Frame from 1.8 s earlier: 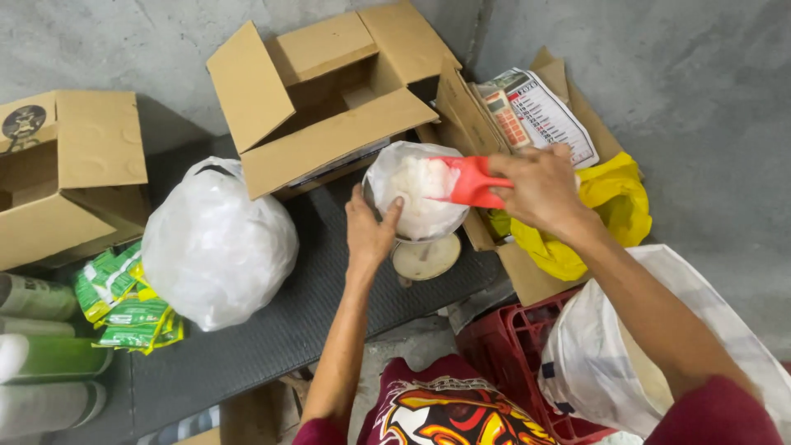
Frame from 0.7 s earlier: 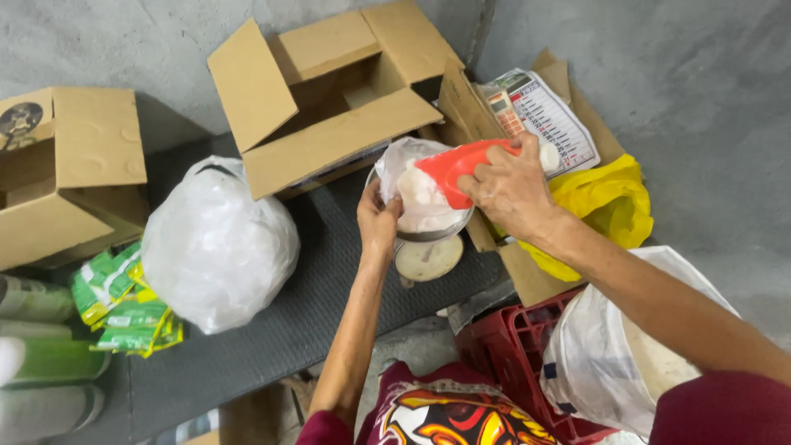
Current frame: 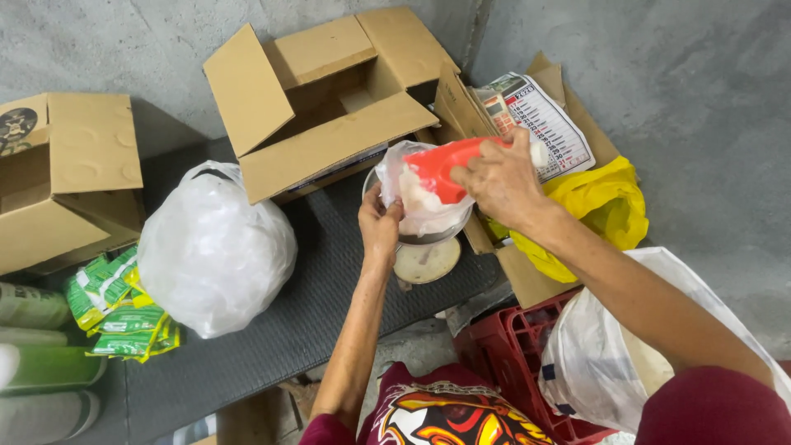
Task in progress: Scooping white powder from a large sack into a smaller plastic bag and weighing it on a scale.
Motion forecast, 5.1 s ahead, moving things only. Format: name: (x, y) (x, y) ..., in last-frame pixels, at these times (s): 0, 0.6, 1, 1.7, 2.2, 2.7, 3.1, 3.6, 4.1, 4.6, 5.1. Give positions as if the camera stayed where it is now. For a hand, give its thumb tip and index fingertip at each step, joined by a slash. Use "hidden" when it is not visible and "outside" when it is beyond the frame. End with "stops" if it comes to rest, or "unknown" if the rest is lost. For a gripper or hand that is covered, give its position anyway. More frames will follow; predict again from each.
red plastic scoop: (447, 167) (432, 190) (460, 178) (491, 205) (540, 221) (699, 340) (707, 386) (694, 375) (672, 367) (665, 365) (653, 356)
large white sack: (630, 346) (630, 346) (630, 346) (630, 346) (630, 346) (704, 372) (717, 370) (720, 371) (708, 381) (704, 377) (706, 375)
left hand: (398, 202)/(387, 184) (397, 202)/(387, 185) (401, 203)/(386, 185) (403, 207)/(386, 175) (487, 221)/(475, 187) (621, 308)/(627, 284) (638, 362)/(644, 353) (659, 339)/(670, 312) (668, 285)/(657, 282) (667, 291)/(656, 289) (628, 276)/(630, 260)
right hand: (470, 181)/(462, 179) (449, 199)/(447, 198) (473, 195)/(472, 195) (521, 232)/(537, 233) (571, 260)/(590, 261) (725, 390)/(742, 407) (728, 415)/(734, 415) (716, 389)/(711, 392) (698, 392)/(691, 395) (687, 388)/(687, 393) (681, 376)/(673, 377)

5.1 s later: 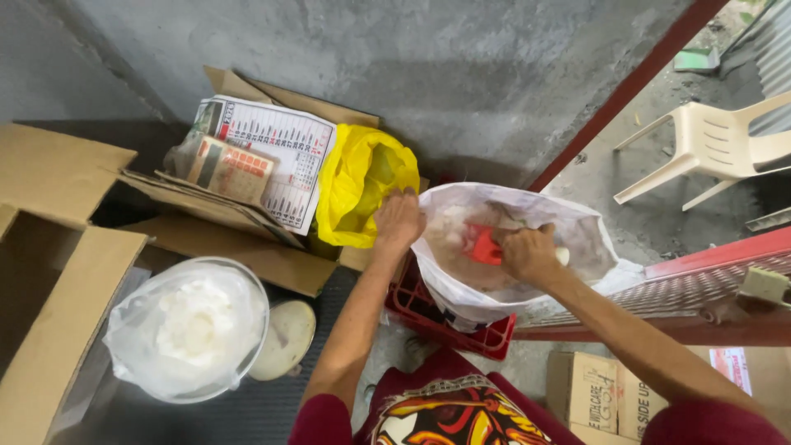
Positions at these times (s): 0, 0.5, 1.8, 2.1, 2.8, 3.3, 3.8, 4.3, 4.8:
red plastic scoop: (484, 245) (489, 237) (481, 225) (473, 226) (337, 223) (191, 278) (130, 318) (189, 283) (212, 272)
small plastic bag of white powder: (187, 328) (187, 328) (187, 328) (187, 328) (187, 328) (193, 313) (190, 312) (193, 307) (196, 303)
large white sack: (507, 251) (509, 251) (487, 262) (481, 273) outside stops
left hand: (421, 207)/(412, 193) (419, 228)/(419, 219) (403, 215)/(399, 203) (403, 217)/(400, 205) (314, 280)/(314, 259) (160, 337)/(68, 352) (138, 335)/(116, 325) (134, 338)/(112, 327) (140, 334)/(117, 323)
right hand: (507, 244)/(505, 247) (510, 242)/(515, 250) (509, 244)/(521, 247) (504, 248)/(519, 254) (380, 227)/(394, 220) (233, 263)/(224, 243) (168, 322)/(170, 315) (231, 264)/(200, 265) (257, 269)/(260, 254)

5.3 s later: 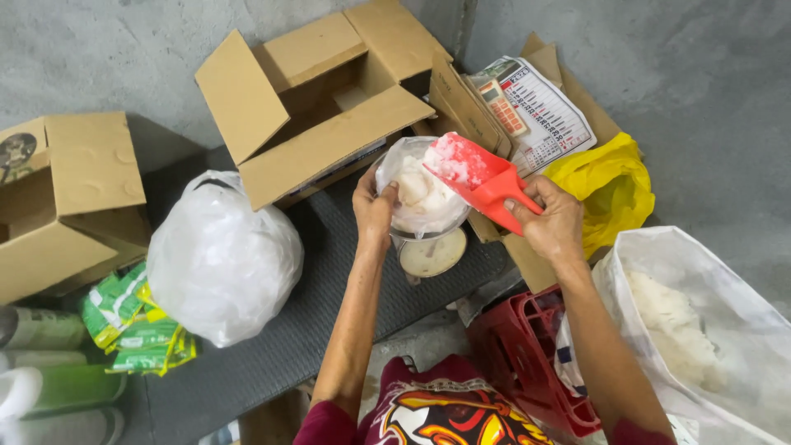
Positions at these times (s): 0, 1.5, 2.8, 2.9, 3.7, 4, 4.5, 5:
red plastic scoop: (477, 179) (690, 326) (657, 332) (655, 332) (692, 357) (692, 357) (692, 357) hidden
large white sack: (686, 331) (727, 362) (714, 335) (711, 336) (659, 280) stops
left hand: (393, 185)/(380, 168) (629, 309)/(630, 268) (629, 300)/(625, 258) (627, 301)/(624, 259) (439, 218)/(422, 188) (404, 191)/(374, 176) (426, 172)/(427, 165) (380, 173)/(379, 166)
right hand: (507, 206)/(520, 201) (709, 354)/(707, 354) (668, 346)/(678, 335) (663, 342)/(673, 336) (495, 178)/(497, 171) (459, 170)/(470, 163) (432, 147)/(424, 150) (463, 147)/(461, 148)

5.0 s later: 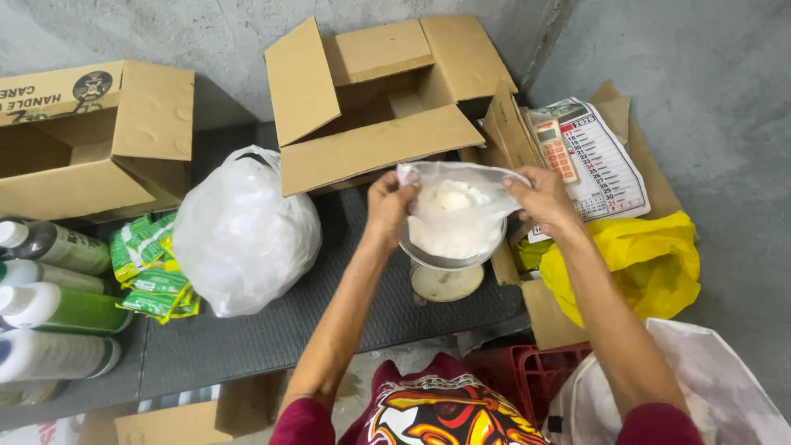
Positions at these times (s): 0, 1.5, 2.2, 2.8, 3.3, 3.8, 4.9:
left hand: (418, 187)/(418, 180) (462, 180)/(460, 179) (453, 183)/(455, 189) (426, 204)/(439, 192) (438, 177)/(439, 193) (429, 201)/(442, 196) (424, 194)/(434, 194)
right hand: (507, 180)/(504, 180) (488, 167)/(486, 157) (479, 187)/(481, 189) (486, 205)/(478, 197) (497, 224)/(497, 230) (487, 198)/(468, 199) (465, 200)/(456, 196)

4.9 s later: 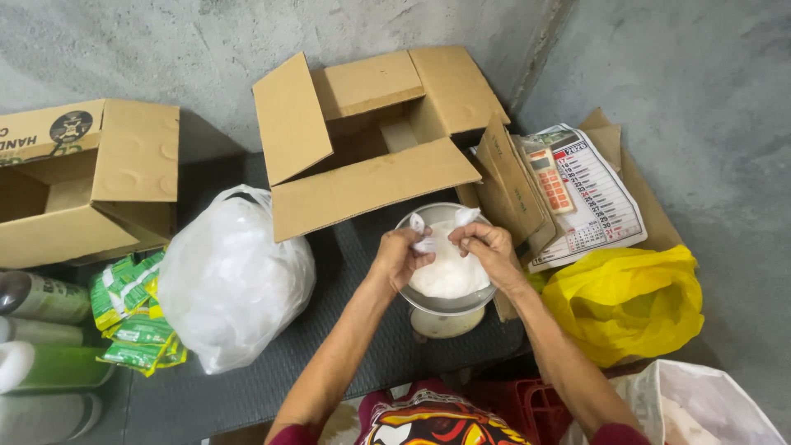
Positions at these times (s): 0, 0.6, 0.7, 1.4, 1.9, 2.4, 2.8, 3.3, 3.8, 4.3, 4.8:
small plastic bag of white powder: (447, 263) (451, 265) (450, 262) (462, 262) (462, 271) (448, 275) (446, 268) (446, 261) (448, 262) (448, 262) (451, 268)
left hand: (423, 234)/(433, 234) (491, 219)/(513, 198) (474, 222)/(500, 196) (451, 259)/(458, 252) (463, 255)/(459, 230) (450, 250)/(458, 224) (458, 238)/(451, 229) (433, 230)/(430, 230) (427, 242)/(422, 238) (440, 226)/(436, 231) (483, 227)/(483, 208)
right hand: (465, 241)/(456, 237) (461, 239)/(455, 237) (463, 237)/(453, 237) (472, 237)/(477, 230) (465, 257)/(475, 249) (465, 244)/(462, 243) (465, 244)/(470, 241) (484, 268)/(483, 260) (481, 255)/(483, 246) (456, 226)/(466, 223) (466, 237)/(467, 232)

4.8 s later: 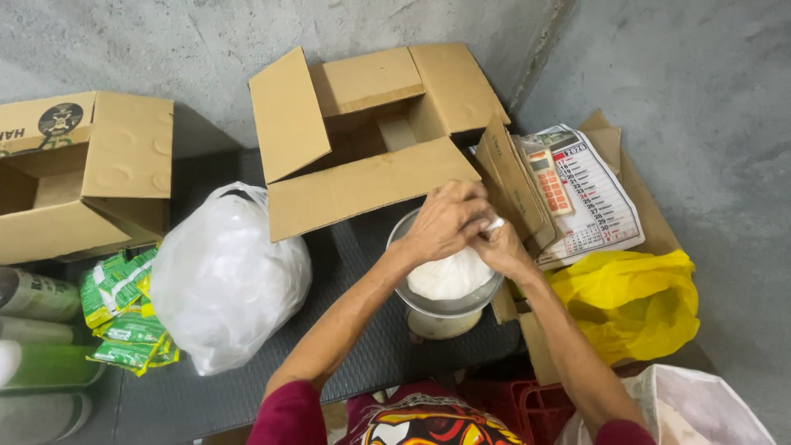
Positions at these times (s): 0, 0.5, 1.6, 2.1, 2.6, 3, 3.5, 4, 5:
small plastic bag of white powder: (449, 271) (453, 268) (451, 273) (438, 272) (436, 277) (446, 265) (453, 259) (398, 213) (322, 257)
left hand: (482, 229)/(481, 211) (448, 241)/(447, 234) (444, 239)/(448, 229) (441, 232)/(446, 229) (435, 234)/(442, 228) (442, 257)/(429, 219) (443, 249)/(434, 237) (379, 195)/(372, 188) (315, 254)/(319, 246)
right hand: (464, 239)/(464, 234) (465, 226)/(464, 223) (464, 247)/(468, 233) (457, 252)/(460, 247) (446, 247)/(452, 237) (464, 269)/(463, 244) (458, 246)/(456, 235) (400, 189)/(393, 174) (329, 247)/(324, 232)

